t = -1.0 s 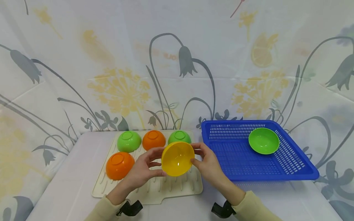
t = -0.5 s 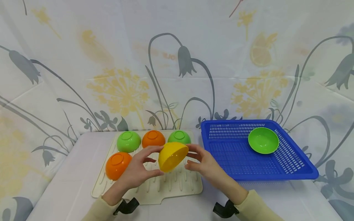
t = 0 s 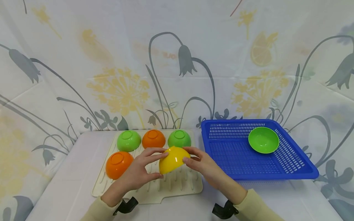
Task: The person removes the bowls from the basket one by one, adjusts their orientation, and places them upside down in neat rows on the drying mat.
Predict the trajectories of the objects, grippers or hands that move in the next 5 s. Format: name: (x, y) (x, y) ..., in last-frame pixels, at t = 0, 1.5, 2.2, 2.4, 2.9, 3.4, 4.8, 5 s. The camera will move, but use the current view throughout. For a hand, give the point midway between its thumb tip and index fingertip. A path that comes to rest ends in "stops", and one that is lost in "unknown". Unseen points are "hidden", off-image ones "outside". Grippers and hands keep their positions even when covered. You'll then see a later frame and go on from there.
yellow plastic bowl: (174, 160) (170, 165) (162, 165) (160, 164) (155, 162) stops
left hand: (168, 165) (165, 164) (163, 161) (161, 160) (155, 159) (154, 159) stops
right hand: (184, 152) (184, 160) (174, 163) (171, 163) (166, 161) (166, 161) (170, 155) (177, 149)

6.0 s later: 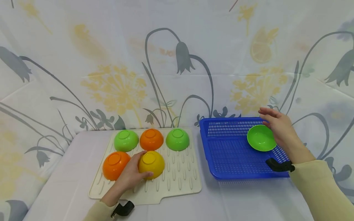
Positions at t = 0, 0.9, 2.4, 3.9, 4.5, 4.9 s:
green plastic bowl: (262, 138) (262, 138) (252, 137) (218, 153) (196, 161) (190, 162)
left hand: (151, 161) (151, 161) (151, 161) (168, 159) (187, 162) (183, 160)
right hand: (259, 111) (272, 126) (263, 131) (225, 142) (206, 150) (202, 151)

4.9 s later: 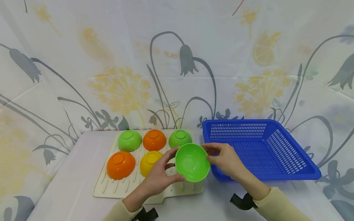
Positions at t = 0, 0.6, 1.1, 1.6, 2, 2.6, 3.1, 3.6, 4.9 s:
green plastic bowl: (192, 162) (190, 161) (186, 160) (186, 163) (185, 163) (185, 166) (183, 169) (182, 171) (184, 166)
left hand: (185, 160) (180, 160) (179, 164) (179, 169) (176, 163) (177, 167) (178, 167) (181, 168) (181, 162)
right hand: (205, 151) (203, 154) (200, 156) (195, 156) (196, 156) (195, 160) (190, 167) (187, 169) (189, 162)

